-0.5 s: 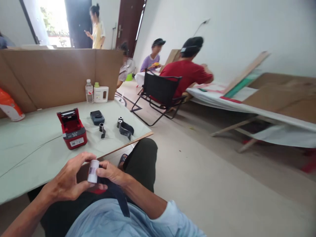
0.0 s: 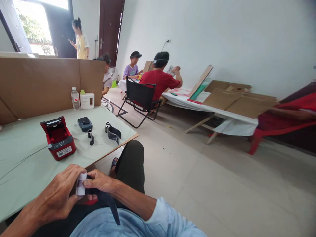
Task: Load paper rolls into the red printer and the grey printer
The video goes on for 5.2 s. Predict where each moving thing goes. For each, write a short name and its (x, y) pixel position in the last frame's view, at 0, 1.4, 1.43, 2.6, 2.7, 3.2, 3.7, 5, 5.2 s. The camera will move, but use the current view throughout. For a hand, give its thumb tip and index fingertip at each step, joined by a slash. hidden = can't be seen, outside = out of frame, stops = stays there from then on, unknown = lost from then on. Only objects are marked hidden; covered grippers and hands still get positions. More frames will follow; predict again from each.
white paper roll with black trailing strip: (81, 184) (84, 170) (84, 169) (78, 154) (79, 154) (79, 161) (80, 163) (79, 170) (80, 169)
left hand: (75, 190)/(86, 178) (88, 186)/(89, 160) (85, 180)/(85, 157) (74, 162)/(76, 150) (75, 162)/(76, 150) (80, 167)/(81, 156) (81, 170)/(79, 153) (76, 178)/(86, 162) (79, 179)/(85, 157)
right hand: (83, 185)/(81, 190) (89, 165)/(85, 172) (88, 165)/(85, 171) (80, 154)/(75, 155) (80, 154)/(76, 155) (81, 157)/(79, 162) (83, 158)/(79, 166) (80, 169)/(80, 172) (82, 168)/(80, 173)

